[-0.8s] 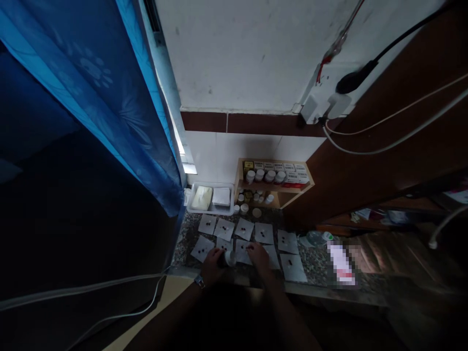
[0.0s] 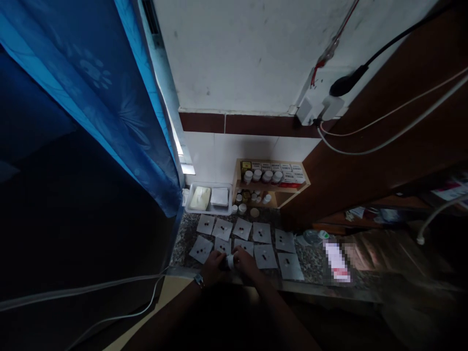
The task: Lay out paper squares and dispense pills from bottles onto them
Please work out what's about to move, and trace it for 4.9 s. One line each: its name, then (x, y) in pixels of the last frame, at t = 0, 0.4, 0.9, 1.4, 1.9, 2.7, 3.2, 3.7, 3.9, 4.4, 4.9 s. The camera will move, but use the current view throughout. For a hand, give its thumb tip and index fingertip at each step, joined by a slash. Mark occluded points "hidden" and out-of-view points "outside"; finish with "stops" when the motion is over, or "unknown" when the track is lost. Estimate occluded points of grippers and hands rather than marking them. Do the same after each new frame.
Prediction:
small white pill bottle: (230, 261) (229, 259) (223, 258) (213, 259) stops
left hand: (227, 271)/(228, 256) (227, 269)/(228, 255) (219, 269)/(220, 254) (210, 270)/(209, 255) (213, 267)/(213, 253) stops
right hand: (236, 265)/(232, 261) (235, 263)/(230, 259) (253, 245)/(251, 247) (228, 245)/(228, 246) (222, 252)/(221, 253) unknown

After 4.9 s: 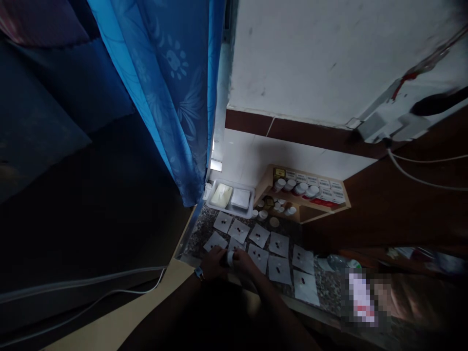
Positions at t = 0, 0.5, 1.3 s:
small white pill bottle: (230, 257) (216, 254) (205, 249)
left hand: (228, 268)/(229, 254) (212, 264)/(213, 249) (203, 259)/(202, 245)

